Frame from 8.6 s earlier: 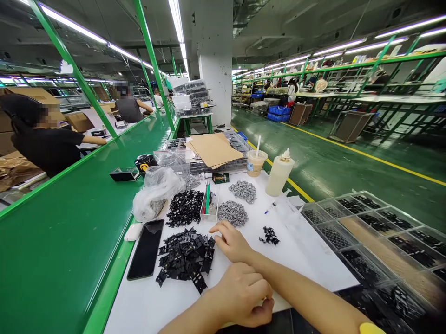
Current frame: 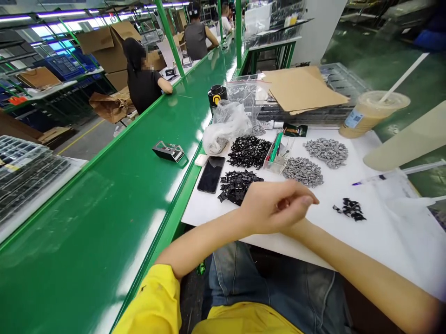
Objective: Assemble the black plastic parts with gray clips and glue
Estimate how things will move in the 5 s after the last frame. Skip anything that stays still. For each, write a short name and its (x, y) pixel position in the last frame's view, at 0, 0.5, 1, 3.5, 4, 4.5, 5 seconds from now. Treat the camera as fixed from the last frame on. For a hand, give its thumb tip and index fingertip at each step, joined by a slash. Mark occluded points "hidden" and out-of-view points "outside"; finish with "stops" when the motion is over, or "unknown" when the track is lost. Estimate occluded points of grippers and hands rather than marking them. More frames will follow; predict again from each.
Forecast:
black plastic part: (258, 211) (263, 211) (270, 210) (278, 220) (278, 224) (279, 225) (284, 234)
left hand: (308, 197)/(312, 202) (268, 224)/(278, 228) (267, 219)/(272, 196) (278, 230)/(285, 213) (278, 230)/(288, 219) (281, 238)/(291, 219) (282, 244)/(294, 216)

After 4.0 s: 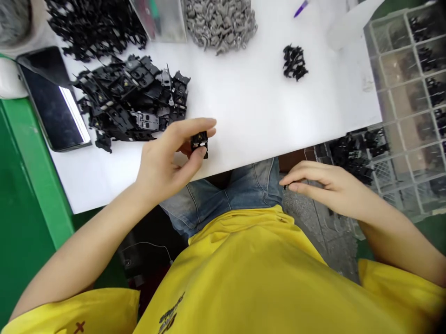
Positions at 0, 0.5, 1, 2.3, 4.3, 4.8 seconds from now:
black plastic part: (199, 143) (202, 142) (212, 152) (196, 152) (201, 142) (196, 145)
left hand: (202, 151)/(209, 124) (209, 160)/(213, 123) (215, 166)/(216, 115) (164, 152)/(181, 147) unknown
right hand: (290, 184)/(281, 185) (280, 181)/(273, 186) (216, 138)/(211, 140) (191, 158)/(195, 159) (197, 131)/(195, 135) (201, 136)/(193, 139)

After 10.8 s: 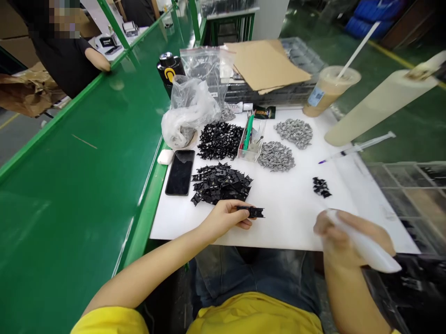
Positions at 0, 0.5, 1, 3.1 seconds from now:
small white glue bottle with thin nozzle: (364, 244) (367, 174) (358, 177) (358, 177)
left hand: (255, 213)/(256, 209) (255, 214)/(254, 209) (255, 224)/(258, 216) (251, 213)/(252, 209)
right hand: (333, 222)/(332, 209) (363, 180)/(355, 167) (257, 142)/(254, 137) unknown

